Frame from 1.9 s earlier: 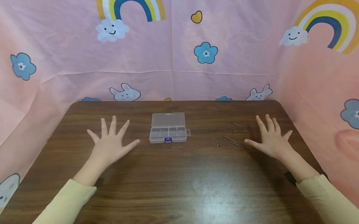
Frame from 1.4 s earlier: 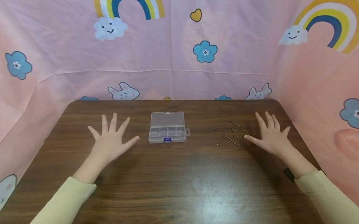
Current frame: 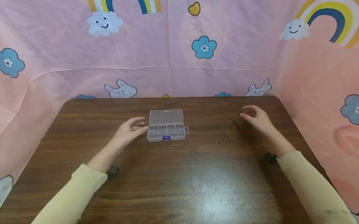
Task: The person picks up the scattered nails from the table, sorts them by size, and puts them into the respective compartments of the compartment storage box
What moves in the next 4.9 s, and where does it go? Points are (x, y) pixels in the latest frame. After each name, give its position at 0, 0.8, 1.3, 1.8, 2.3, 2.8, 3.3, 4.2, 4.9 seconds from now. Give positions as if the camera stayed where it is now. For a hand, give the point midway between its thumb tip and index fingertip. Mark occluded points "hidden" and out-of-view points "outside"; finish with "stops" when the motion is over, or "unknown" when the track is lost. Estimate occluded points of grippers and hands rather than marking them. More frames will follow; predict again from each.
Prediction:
metal nail: (234, 121) (234, 120) (234, 120) (233, 119) (233, 119) (219, 117) (199, 115) (173, 127) (173, 129)
left hand: (141, 122) (143, 130) stops
right hand: (236, 111) (231, 119) (230, 119) (231, 120) (229, 120) (215, 117) (196, 116) (171, 126) (170, 128)

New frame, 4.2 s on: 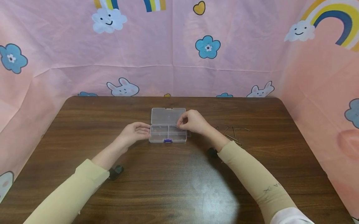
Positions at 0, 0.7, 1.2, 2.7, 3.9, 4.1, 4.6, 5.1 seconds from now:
metal nail: hidden hidden hidden (214, 130) (190, 122) (183, 124) (176, 128) (175, 129)
right hand: (173, 126) (172, 128) (180, 121) (211, 130) (189, 123) (182, 124) (173, 127) (173, 129)

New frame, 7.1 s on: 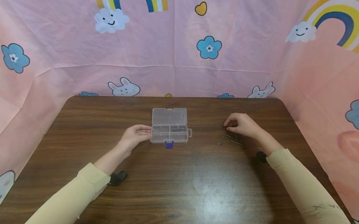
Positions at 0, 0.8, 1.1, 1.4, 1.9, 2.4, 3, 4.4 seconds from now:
metal nail: (225, 130) (222, 130) (219, 127) (211, 124) (196, 121) (183, 122) (178, 127) (178, 129)
right hand: (220, 127) (221, 129) (218, 126) (210, 124) (194, 121) (181, 123) (176, 127) (192, 124)

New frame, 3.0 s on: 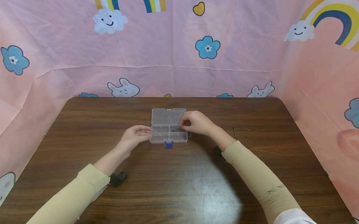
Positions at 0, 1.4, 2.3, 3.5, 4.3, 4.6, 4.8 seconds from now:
metal nail: (221, 140) (221, 140) (221, 140) (219, 136) (210, 132) (201, 128) (195, 126)
right hand: (176, 127) (192, 124) (212, 130) (216, 135) (209, 130) (201, 127) (195, 125)

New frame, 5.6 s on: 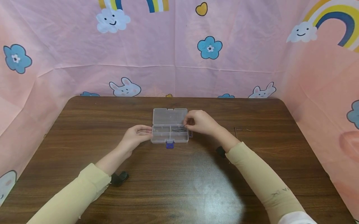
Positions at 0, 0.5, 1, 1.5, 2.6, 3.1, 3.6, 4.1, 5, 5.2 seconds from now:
metal nail: (227, 145) (227, 145) (227, 145) (227, 145) (227, 145) (225, 143) (224, 141) (219, 139) (195, 127) (188, 126)
right hand: (180, 126) (177, 127) (180, 126) (193, 126) (216, 137) (220, 141) (220, 141) (216, 138) (193, 127) (187, 126)

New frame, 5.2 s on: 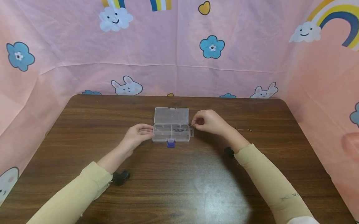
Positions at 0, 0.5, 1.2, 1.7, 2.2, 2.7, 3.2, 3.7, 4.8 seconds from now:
metal nail: (190, 125) (179, 125) (177, 127) (180, 129) hidden hidden hidden hidden hidden
right hand: (189, 125) (178, 124) (174, 126) (179, 123) (197, 119) (214, 120) (227, 126) (232, 131) (233, 133)

